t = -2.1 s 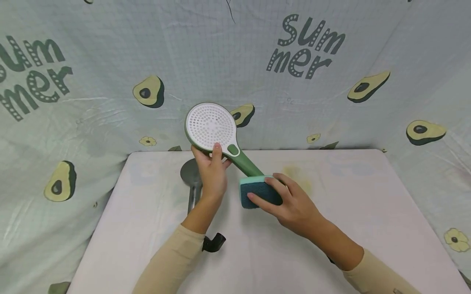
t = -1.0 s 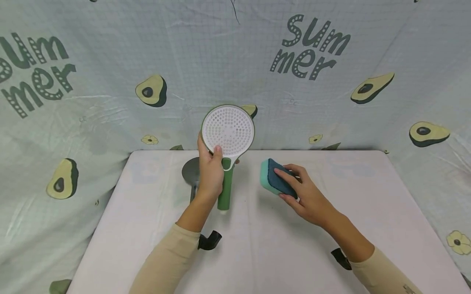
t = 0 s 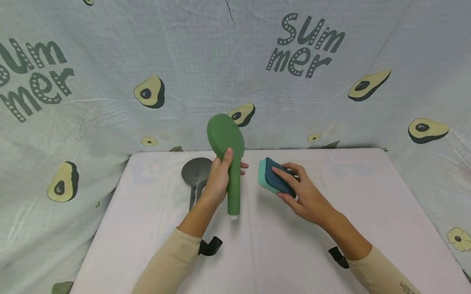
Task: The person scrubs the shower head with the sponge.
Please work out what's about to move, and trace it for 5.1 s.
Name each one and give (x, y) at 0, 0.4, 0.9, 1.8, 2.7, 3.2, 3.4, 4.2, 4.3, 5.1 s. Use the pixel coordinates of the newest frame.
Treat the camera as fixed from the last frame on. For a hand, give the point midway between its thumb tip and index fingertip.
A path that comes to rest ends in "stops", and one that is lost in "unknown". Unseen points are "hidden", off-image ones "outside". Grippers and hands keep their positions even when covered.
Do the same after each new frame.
teal and blue sponge: (276, 177) (275, 175) (262, 150) (255, 174) (259, 169) (265, 173) (257, 162) (258, 201) (250, 202) (261, 199)
left hand: (232, 150) (233, 151) (241, 151) (238, 154) (227, 148) (226, 144) (226, 146) (213, 140) stops
right hand: (273, 183) (271, 180) (258, 159) (255, 185) (259, 173) (258, 180) (252, 172) (252, 209) (245, 212) (256, 206)

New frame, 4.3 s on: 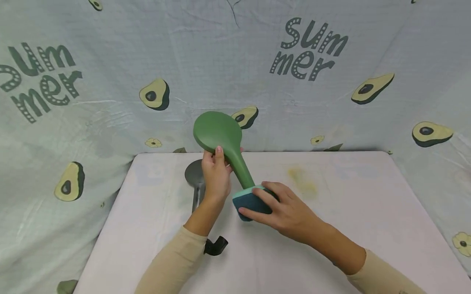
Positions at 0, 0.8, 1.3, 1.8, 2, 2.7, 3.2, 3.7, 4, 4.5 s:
green shower head: (226, 145) (228, 146) (227, 147) (244, 161) (250, 166) (259, 181) (261, 183) stops
teal and blue sponge: (252, 203) (264, 199) (269, 199) (300, 185) (302, 184) (315, 184) (312, 185) (306, 188) (303, 187) (299, 189)
left hand: (217, 142) (216, 141) (215, 143) (233, 160) (239, 166) (248, 178) (245, 176) (247, 174) (246, 174) (232, 176)
right hand: (248, 213) (259, 206) (266, 205) (295, 194) (299, 194) (310, 191) (306, 193) (301, 197) (299, 197) (293, 197)

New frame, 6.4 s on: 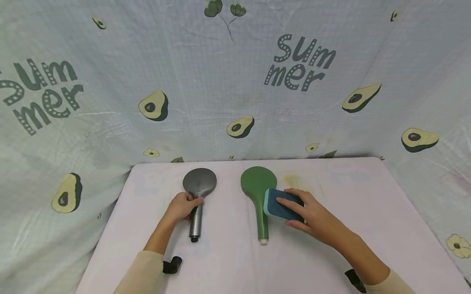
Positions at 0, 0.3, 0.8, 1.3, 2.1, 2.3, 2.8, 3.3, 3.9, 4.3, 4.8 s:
dark gray shower head: (199, 188) (199, 187) (199, 185) (202, 172) (229, 160) (237, 158) (248, 172) (248, 167) (250, 169) (249, 165) (255, 137)
teal and blue sponge: (283, 204) (286, 202) (286, 200) (281, 189) (271, 170) (263, 167) (254, 152) (254, 145) (254, 147) (254, 140) (248, 158)
left hand: (195, 203) (195, 201) (195, 193) (199, 184) (224, 178) (234, 178) (247, 181) stops
right hand: (278, 213) (283, 211) (282, 208) (279, 198) (265, 177) (259, 177) (250, 160) (251, 155) (252, 156) (252, 151) (246, 168)

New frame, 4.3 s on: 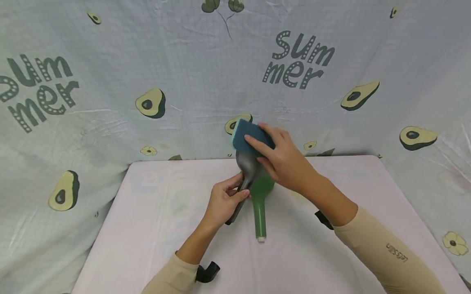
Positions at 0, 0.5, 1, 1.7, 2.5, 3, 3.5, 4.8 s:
dark gray shower head: (247, 163) (254, 135) (240, 157) (244, 155) (233, 158) (236, 159) (233, 142) (244, 162)
teal and blue sponge: (252, 139) (246, 157) (257, 140) (271, 125) (256, 147) (262, 144) (241, 166) (258, 140)
left hand: (245, 181) (245, 179) (240, 174) (240, 176) (234, 176) (235, 179) (232, 175) (240, 186)
right hand: (249, 150) (244, 166) (254, 150) (267, 134) (252, 156) (258, 151) (239, 176) (255, 149)

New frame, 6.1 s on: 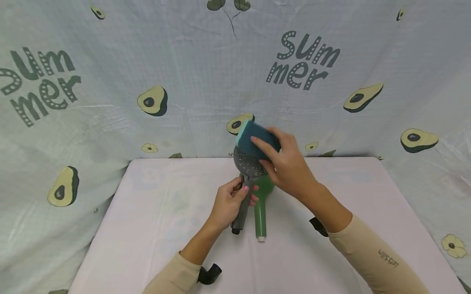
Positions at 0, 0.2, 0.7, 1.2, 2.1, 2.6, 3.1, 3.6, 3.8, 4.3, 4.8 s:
dark gray shower head: (249, 166) (251, 148) (248, 163) (242, 149) (240, 145) (235, 151) (242, 154) (240, 151) (249, 159) (253, 164) (249, 159)
teal and blue sponge: (256, 140) (245, 171) (258, 134) (253, 171) (251, 169) (259, 154) (272, 138) (274, 156) (283, 143) (287, 146) (286, 157)
left hand: (248, 182) (244, 184) (245, 182) (243, 182) (240, 172) (241, 175) (241, 178) (235, 174) (239, 179) stops
right hand: (252, 152) (242, 179) (255, 145) (250, 181) (249, 179) (257, 165) (270, 148) (275, 159) (285, 146) (289, 150) (289, 160)

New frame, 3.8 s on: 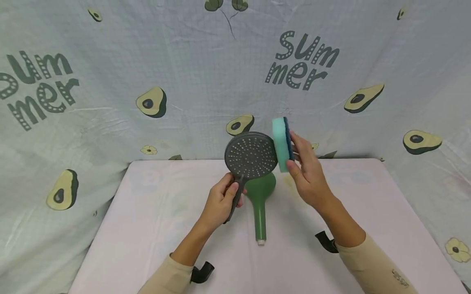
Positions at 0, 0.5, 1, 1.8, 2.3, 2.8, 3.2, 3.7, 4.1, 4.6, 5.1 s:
dark gray shower head: (248, 160) (253, 165) (249, 161) (250, 178) (253, 164) (239, 176) (254, 142) (250, 143) (232, 152) (230, 163) (235, 159)
teal and blue sponge: (283, 145) (287, 148) (285, 158) (256, 156) (288, 144) (265, 155) (253, 166) (244, 169) (265, 159) (269, 166) (266, 157)
left hand: (238, 181) (238, 182) (237, 180) (238, 181) (237, 179) (237, 178) (236, 175) (237, 178) (236, 173) (230, 174) (234, 167)
right hand: (284, 147) (288, 151) (289, 161) (258, 164) (288, 148) (261, 169) (254, 176) (245, 179) (261, 173) (266, 178) (262, 168)

